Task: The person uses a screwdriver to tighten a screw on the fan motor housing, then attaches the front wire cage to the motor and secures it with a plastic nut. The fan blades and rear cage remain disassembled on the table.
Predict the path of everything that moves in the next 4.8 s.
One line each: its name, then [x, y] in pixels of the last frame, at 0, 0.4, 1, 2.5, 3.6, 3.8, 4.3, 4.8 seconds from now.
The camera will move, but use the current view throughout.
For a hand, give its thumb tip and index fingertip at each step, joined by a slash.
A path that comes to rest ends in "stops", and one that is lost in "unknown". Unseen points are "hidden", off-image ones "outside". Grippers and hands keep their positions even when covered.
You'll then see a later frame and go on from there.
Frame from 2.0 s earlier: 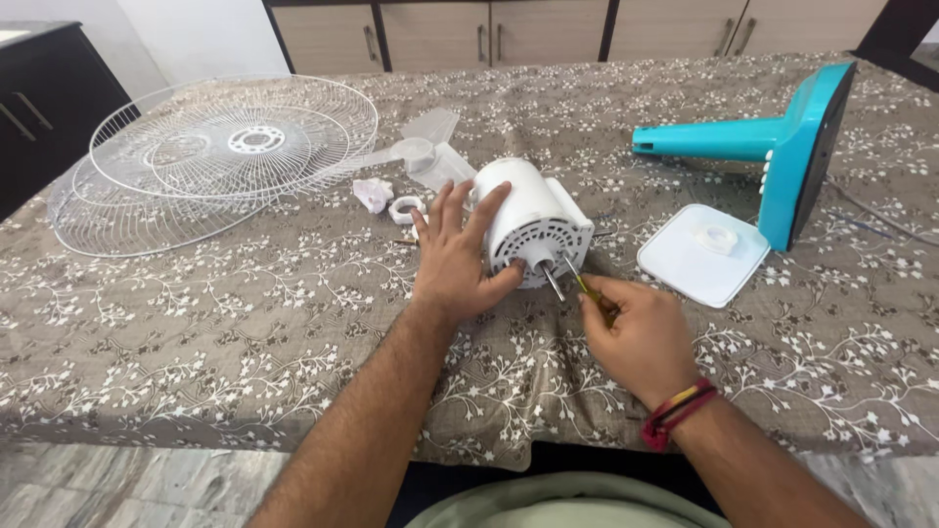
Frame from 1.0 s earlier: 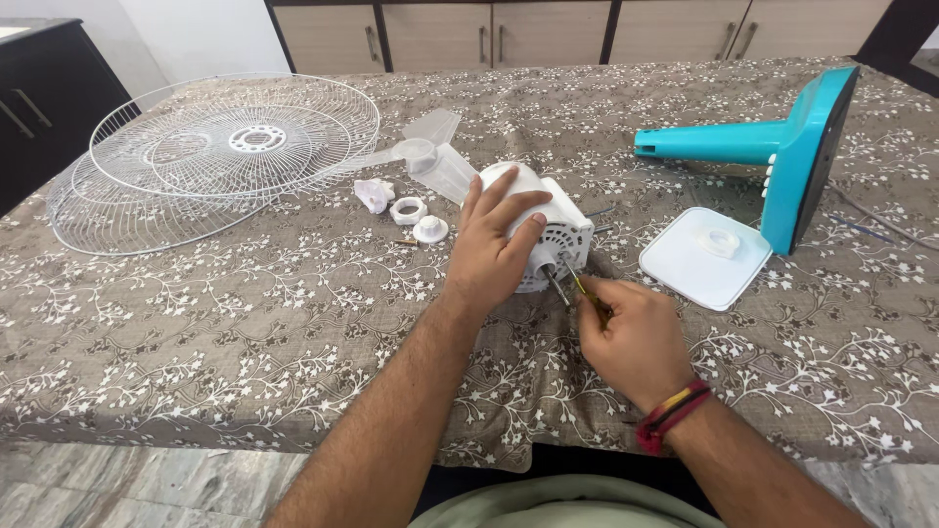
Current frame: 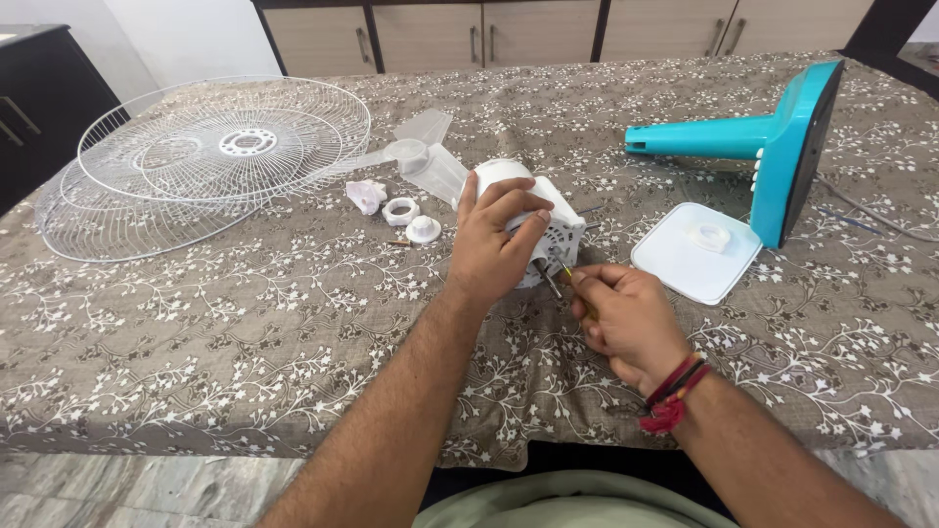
white fan motor housing: [525, 223] [525, 222] [509, 223] [507, 219] [483, 209] [491, 213] [487, 217] [464, 231]
yellow-handled screwdriver: [575, 280] [591, 287] [548, 303] [537, 295] [545, 271] [557, 279] [551, 275] [538, 273]
left hand: [541, 214]/[548, 211] [534, 222]/[539, 207] [504, 228]/[504, 201] [492, 218]/[495, 197] [510, 256]/[441, 231] [521, 267]/[454, 258] [496, 235]/[455, 207] [460, 200]/[395, 172]
right hand: [577, 278]/[565, 284] [593, 283]/[583, 287] [555, 313]/[553, 306] [534, 305]/[540, 295] [547, 283]/[547, 273] [554, 284]/[553, 275] [551, 277]/[558, 283] [535, 280]/[539, 267]

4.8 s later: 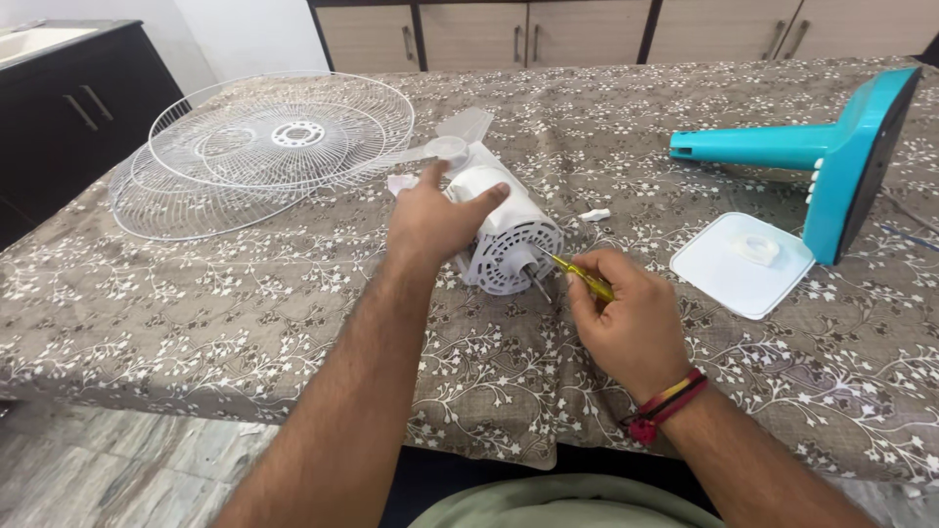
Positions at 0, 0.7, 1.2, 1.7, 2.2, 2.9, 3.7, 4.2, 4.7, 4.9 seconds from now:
yellow-handled screwdriver: [577, 273] [586, 271] [574, 278] [575, 274] [570, 261] [586, 258] [574, 268] [573, 269] [554, 272] [556, 275]
left hand: [502, 198]/[439, 167] [535, 203]/[486, 173] [538, 207]/[491, 165] [540, 208]/[494, 167] [541, 203]/[491, 163] [539, 207]/[487, 165] [537, 207]/[484, 165] [532, 208]/[480, 165] [522, 209]/[474, 166] [522, 210]/[475, 166]
right hand: [573, 280]/[578, 267] [588, 282]/[595, 274] [577, 294]/[589, 288] [583, 270]/[584, 286] [576, 272]/[584, 256] [593, 268]/[589, 248] [586, 271]/[601, 269] [588, 272]/[595, 273] [557, 279]/[575, 277] [559, 291]/[571, 286]

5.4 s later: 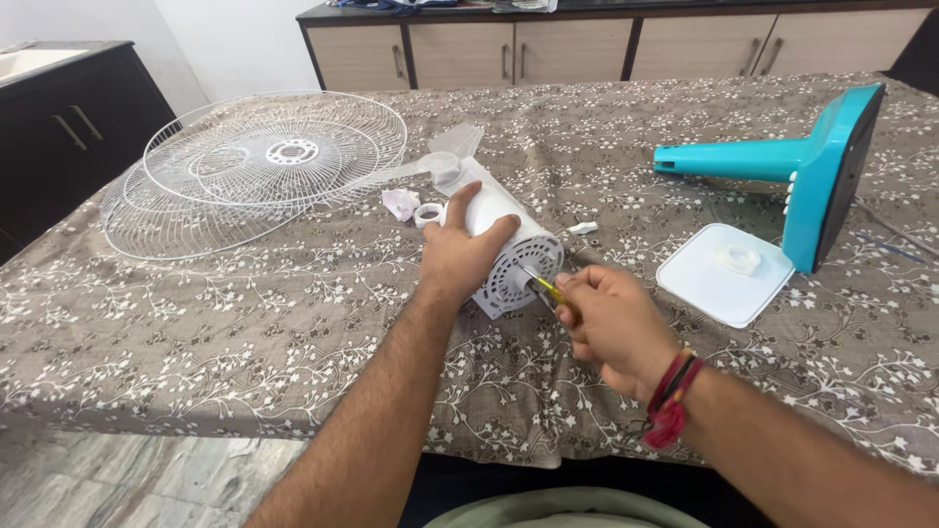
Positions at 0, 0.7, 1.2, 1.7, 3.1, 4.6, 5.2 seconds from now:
yellow-handled screwdriver: [550, 289] [554, 283] [551, 285] [568, 295] [571, 286] [539, 282] [542, 285]
left hand: [517, 225]/[470, 183] [518, 223]/[469, 182] [518, 224]/[467, 185] [509, 225]/[461, 188] [524, 275]/[508, 207] [503, 260]/[493, 209] [504, 268]/[501, 214]
right hand: [559, 278]/[562, 297] [552, 275]/[558, 286] [556, 299]/[552, 277] [577, 277]/[564, 308] [568, 295]/[561, 297] [528, 291]/[530, 301] [529, 298]/[533, 306]

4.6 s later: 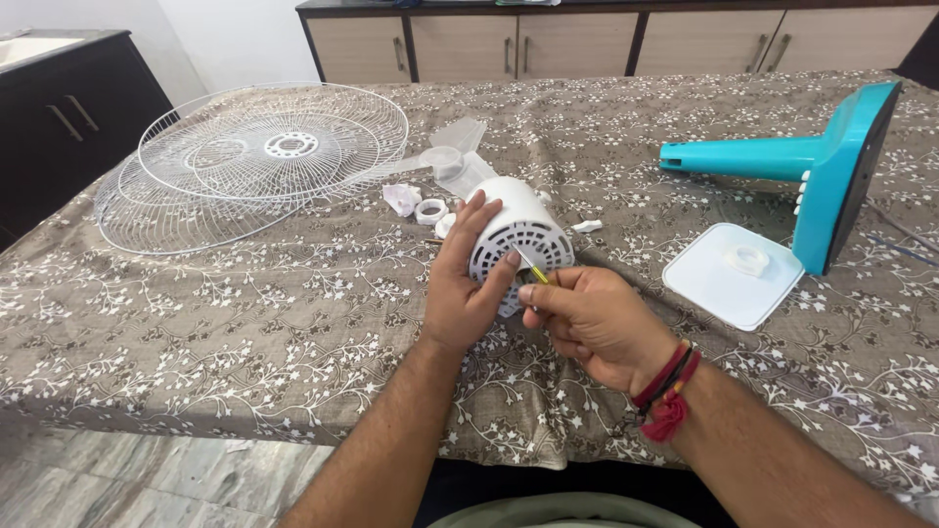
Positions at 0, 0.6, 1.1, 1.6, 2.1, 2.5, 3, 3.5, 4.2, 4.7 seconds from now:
yellow-handled screwdriver: [543, 279] [546, 282] [551, 285] [547, 287] [551, 293] [556, 272] [535, 256] [532, 255] [531, 267] [587, 294]
left hand: [506, 257]/[497, 204] [507, 264]/[505, 209] [514, 265]/[513, 212] [506, 259]/[509, 211] [514, 280]/[525, 222] [515, 283]/[525, 221] [496, 286]/[522, 221] [499, 285]/[524, 222] [502, 279]/[524, 221] [521, 278]/[530, 222]
right hand: [531, 288]/[533, 298] [532, 295]/[536, 303] [537, 299]/[542, 306] [535, 300]/[540, 307] [538, 305]/[538, 321] [534, 289]/[545, 278] [520, 277]/[533, 258] [522, 270]/[532, 252] [525, 275]/[533, 260] [580, 307]/[575, 277]

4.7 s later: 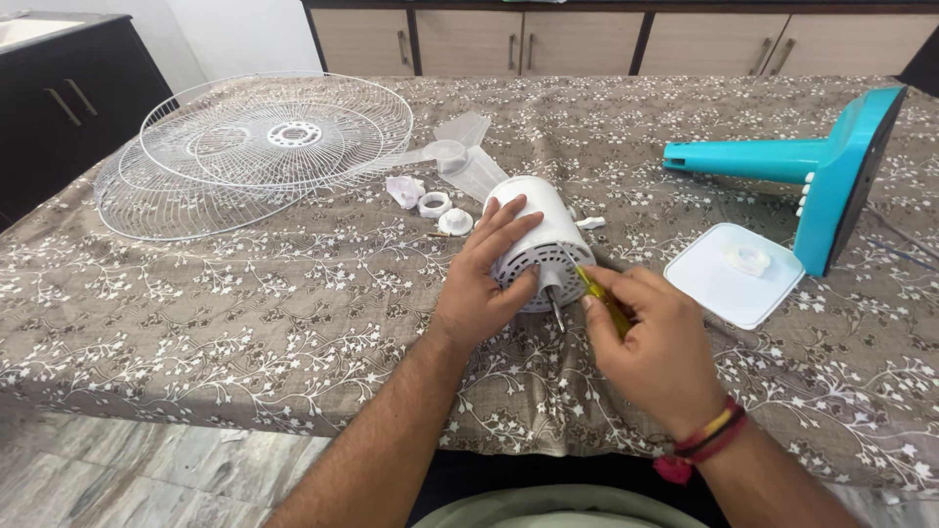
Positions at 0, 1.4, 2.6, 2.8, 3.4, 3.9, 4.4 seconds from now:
yellow-handled screwdriver: [597, 292] [575, 301] [586, 302] [585, 299] [584, 298] [593, 299] [583, 293]
left hand: [530, 274]/[540, 219] [528, 276]/[542, 214] [547, 283]/[543, 214] [547, 284]/[543, 216] [542, 275]/[544, 213] stops
right hand: [589, 304]/[585, 274] [573, 311]/[583, 304] [580, 311]/[592, 301] [588, 305]/[593, 304] [592, 306]/[593, 308] [591, 303]/[592, 296] [591, 306]/[589, 309]

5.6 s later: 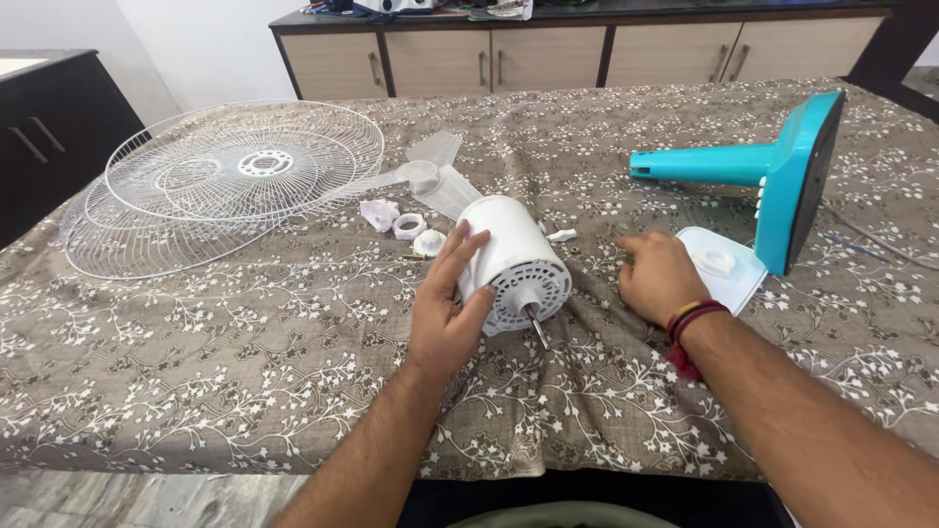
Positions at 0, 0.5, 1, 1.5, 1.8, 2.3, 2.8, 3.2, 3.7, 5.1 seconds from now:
white fan motor housing: [514, 263] [510, 262] [526, 237] [528, 232] [511, 239] [510, 249] [509, 250] [496, 243] [487, 251] [496, 250]
left hand: [486, 290]/[488, 236] [513, 294]/[498, 238] [466, 264]/[464, 228] [475, 260]/[479, 234] [490, 268]/[467, 241] [496, 274]/[472, 230] [487, 277]/[461, 233] [460, 279]/[452, 232] [454, 281]/[447, 237] [468, 263]/[461, 231]
right hand: [626, 262]/[616, 238] [545, 314]/[538, 328] [562, 282]/[550, 288] [566, 264]/[567, 274] [519, 297]/[524, 306] [581, 290]/[578, 256] [566, 287]/[558, 275] [559, 282]/[539, 270] [544, 290]/[544, 276] [676, 262]/[672, 249]

